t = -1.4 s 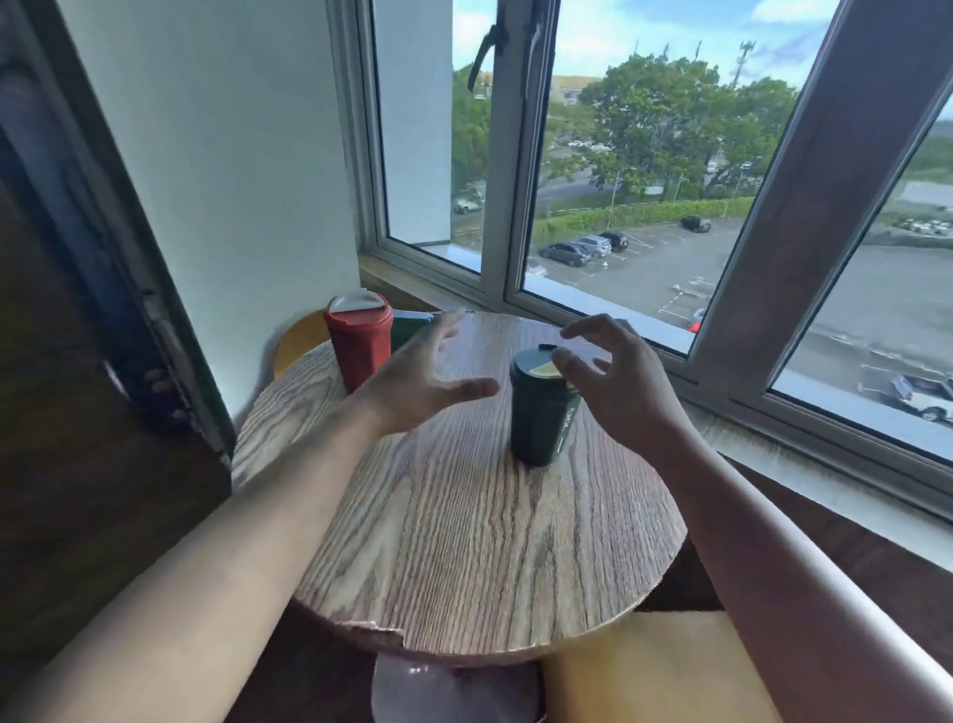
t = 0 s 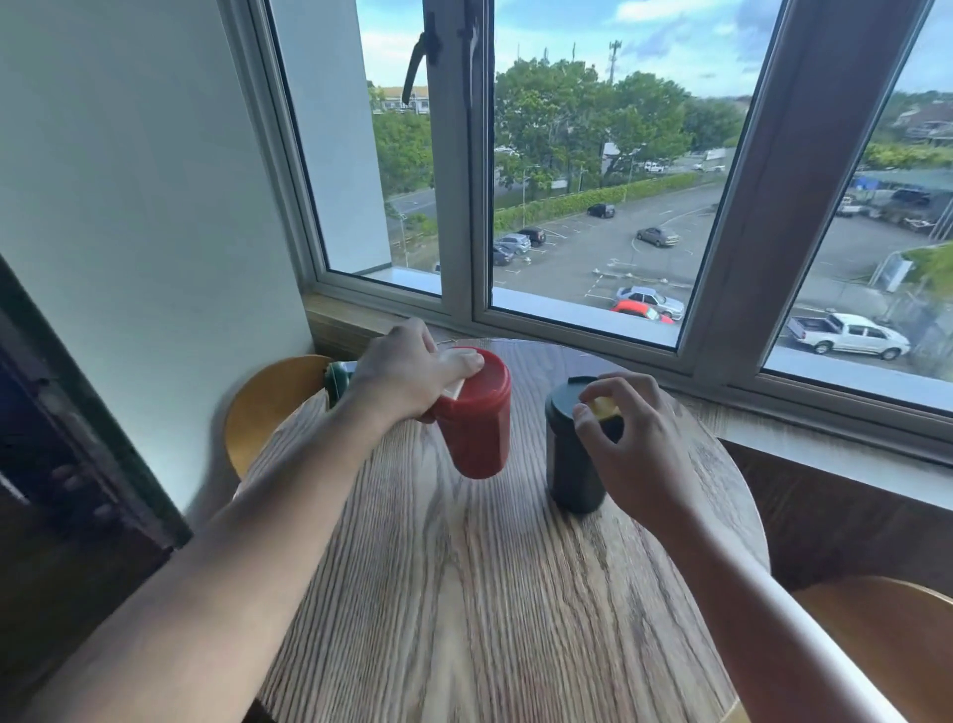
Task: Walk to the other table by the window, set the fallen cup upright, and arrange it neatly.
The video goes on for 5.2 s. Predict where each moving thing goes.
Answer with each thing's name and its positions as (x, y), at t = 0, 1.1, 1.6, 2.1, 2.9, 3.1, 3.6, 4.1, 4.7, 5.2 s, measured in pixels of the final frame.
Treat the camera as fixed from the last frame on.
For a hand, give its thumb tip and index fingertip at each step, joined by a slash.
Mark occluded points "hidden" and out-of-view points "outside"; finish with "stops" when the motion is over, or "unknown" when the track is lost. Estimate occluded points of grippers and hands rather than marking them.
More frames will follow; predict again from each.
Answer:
red tumbler with white lid flap: (474, 413) (498, 442) (490, 430) stops
dark green tumbler with yellow lid flap: (343, 382) (343, 382) (343, 382) (321, 384) (343, 330) (361, 311) (431, 293) (524, 341) (534, 369) (536, 372)
left hand: (482, 355)/(435, 360) (491, 378)/(446, 385) (456, 338)/(418, 356) (305, 376)/(320, 361) (344, 320)/(346, 317) (356, 296)/(364, 297) (425, 241)/(439, 250) (537, 296)/(530, 294) (561, 333)/(547, 332) (534, 342)/(541, 350)
right hand: (578, 410)/(579, 406) (577, 406)/(578, 394) (511, 342)/(520, 334) (329, 366)/(347, 356) (357, 326)/(371, 314) (361, 308)/(390, 314) (447, 260)/(465, 286) (549, 313)/(553, 319) (557, 342)/(566, 358) (558, 350)/(568, 364)

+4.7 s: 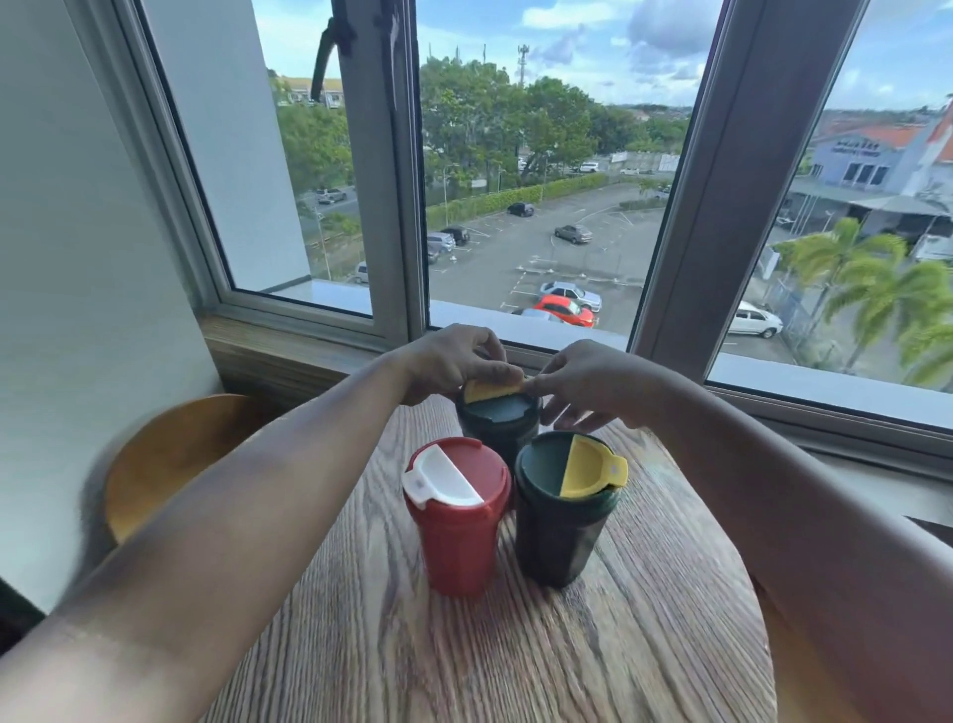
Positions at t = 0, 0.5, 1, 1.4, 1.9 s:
left hand: (525, 376)/(506, 373) (494, 388)/(501, 395) (492, 391)/(494, 400) (474, 407)/(465, 395) (459, 531)/(464, 447)
right hand: (522, 388)/(532, 406) (525, 400)/(536, 412) (534, 398)/(541, 415) (575, 463)/(561, 436) (580, 535)/(553, 440)

